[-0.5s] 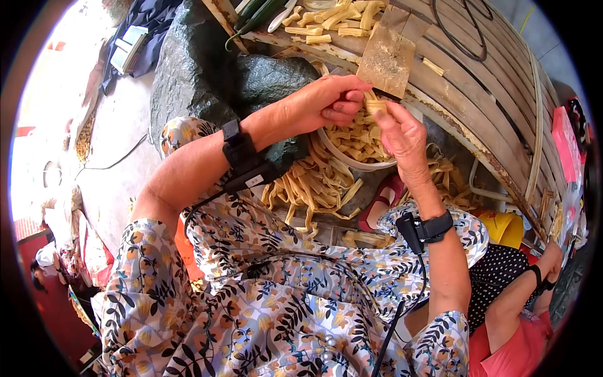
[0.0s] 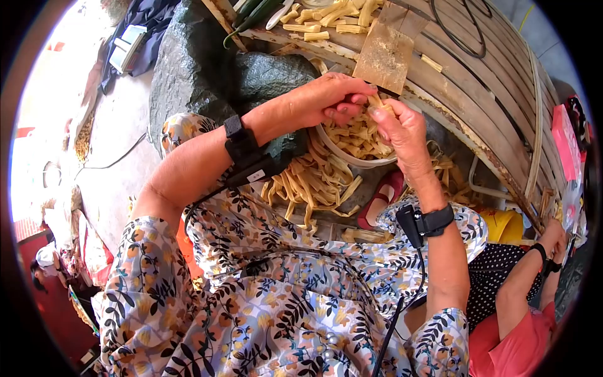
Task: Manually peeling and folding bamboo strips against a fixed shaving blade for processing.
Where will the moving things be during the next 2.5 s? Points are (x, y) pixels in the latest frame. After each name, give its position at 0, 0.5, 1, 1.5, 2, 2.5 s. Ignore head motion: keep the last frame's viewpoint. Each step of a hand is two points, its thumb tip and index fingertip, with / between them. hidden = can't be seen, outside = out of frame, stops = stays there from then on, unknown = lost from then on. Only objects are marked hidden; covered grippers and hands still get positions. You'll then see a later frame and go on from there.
pale yellow bamboo shoot strip: (377, 103) (370, 100) (366, 94) (368, 107) (380, 120) (372, 95)
left hand: (373, 89)/(351, 100) (365, 80)/(355, 99) (359, 78)/(362, 97) (373, 107)/(367, 117) (386, 121)/(383, 125) (374, 92)/(370, 95)
right hand: (376, 109)/(371, 113) (383, 111)/(368, 120) (383, 113)/(371, 129) (380, 107)/(374, 110) (390, 92)/(385, 96) (372, 110)/(366, 110)

